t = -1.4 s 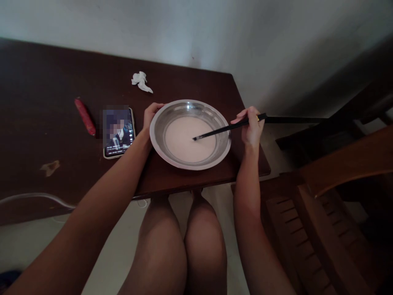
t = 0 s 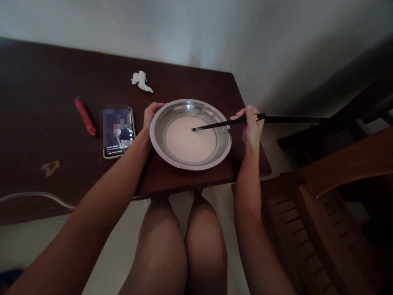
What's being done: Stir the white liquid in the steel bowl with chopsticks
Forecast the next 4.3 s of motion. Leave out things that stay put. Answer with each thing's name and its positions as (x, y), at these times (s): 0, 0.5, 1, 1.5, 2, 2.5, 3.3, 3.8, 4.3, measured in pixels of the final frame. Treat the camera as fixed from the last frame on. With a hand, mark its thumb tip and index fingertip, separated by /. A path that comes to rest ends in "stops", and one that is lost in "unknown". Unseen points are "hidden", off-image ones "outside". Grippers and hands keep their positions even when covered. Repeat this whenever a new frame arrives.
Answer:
right hand: (254, 104)/(238, 117) (252, 105)/(238, 119) (245, 106)/(234, 119) (248, 104)/(236, 116) (253, 103)/(238, 117) (247, 105)/(232, 117) (243, 108)/(232, 118) (252, 103)/(237, 116) (251, 103)/(236, 118)

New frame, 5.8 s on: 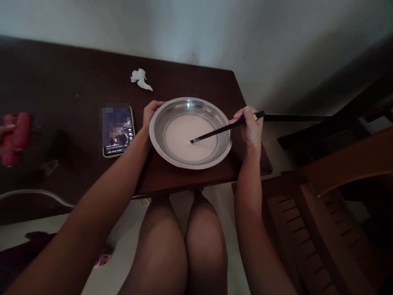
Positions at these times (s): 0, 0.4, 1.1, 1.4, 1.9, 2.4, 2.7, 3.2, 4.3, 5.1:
right hand: (252, 103)/(236, 117) (248, 106)/(234, 118) (252, 104)/(237, 117) (256, 102)/(239, 115) (249, 105)/(235, 116) (243, 107)/(234, 118) (245, 106)/(234, 119) (244, 107)/(233, 120) (243, 108)/(233, 120) (247, 105)/(234, 119)

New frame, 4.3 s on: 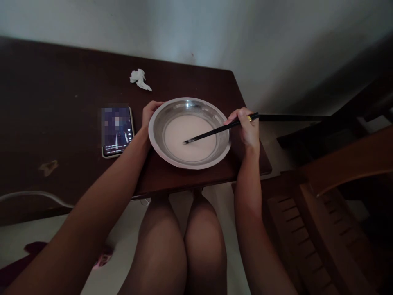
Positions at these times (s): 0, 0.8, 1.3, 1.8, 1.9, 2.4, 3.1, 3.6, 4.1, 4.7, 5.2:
pair of black chopsticks: (222, 129) (223, 125) (230, 123) (225, 128) (223, 124) (230, 123) (228, 121) (228, 127) (221, 127) (231, 125) (223, 128)
right hand: (242, 107)/(232, 120) (246, 105)/(233, 119) (254, 103)/(237, 117) (248, 104)/(235, 119) (244, 105)/(234, 118) (252, 102)/(237, 117) (250, 103)/(237, 117) (249, 103)/(236, 117) (240, 107)/(232, 120) (256, 102)/(239, 117) (243, 106)/(233, 118)

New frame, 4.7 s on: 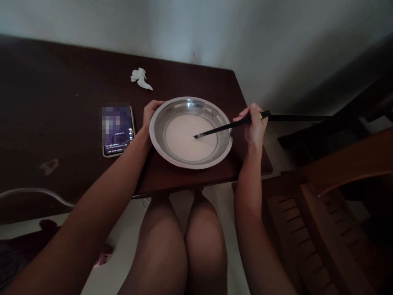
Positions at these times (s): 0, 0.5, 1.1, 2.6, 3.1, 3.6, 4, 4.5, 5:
pair of black chopsticks: (232, 125) (224, 128) (231, 122) (230, 123) (224, 129) (226, 121) (227, 121) (229, 126) (223, 125)
right hand: (257, 102)/(240, 117) (245, 105)/(234, 118) (255, 101)/(239, 116) (252, 104)/(238, 117) (245, 106)/(234, 119) (248, 104)/(235, 116) (251, 104)/(237, 117) (251, 104)/(236, 118) (242, 106)/(233, 118)

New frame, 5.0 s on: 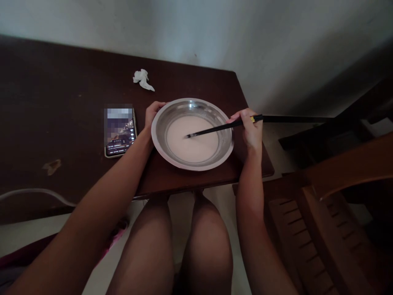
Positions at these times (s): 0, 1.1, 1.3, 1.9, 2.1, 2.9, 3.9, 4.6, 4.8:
pair of black chopsticks: (225, 126) (225, 126) (234, 126) (226, 124) (230, 128) (226, 127) (232, 129) (235, 125) (226, 127)
right hand: (244, 108)/(235, 120) (247, 107)/(235, 120) (258, 104)/(240, 118) (246, 107)/(236, 118) (252, 104)/(238, 119) (248, 107)/(236, 119) (254, 105)/(240, 119) (260, 103)/(242, 117) (248, 106)/(236, 119)

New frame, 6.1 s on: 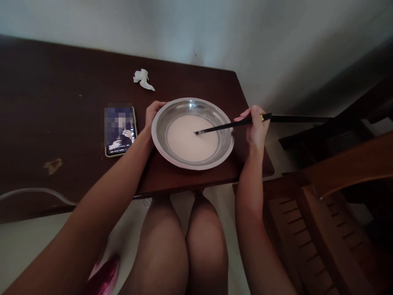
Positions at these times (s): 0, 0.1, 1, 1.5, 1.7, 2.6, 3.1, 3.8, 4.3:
pair of black chopsticks: (233, 125) (231, 127) (228, 123) (233, 125) (229, 121) (232, 125) (226, 129) (230, 128) (226, 124)
right hand: (258, 103)/(241, 118) (252, 105)/(238, 119) (248, 107)/(237, 118) (253, 105)/(240, 118) (249, 106)/(238, 118) (254, 105)/(238, 118) (247, 108)/(235, 120) stops

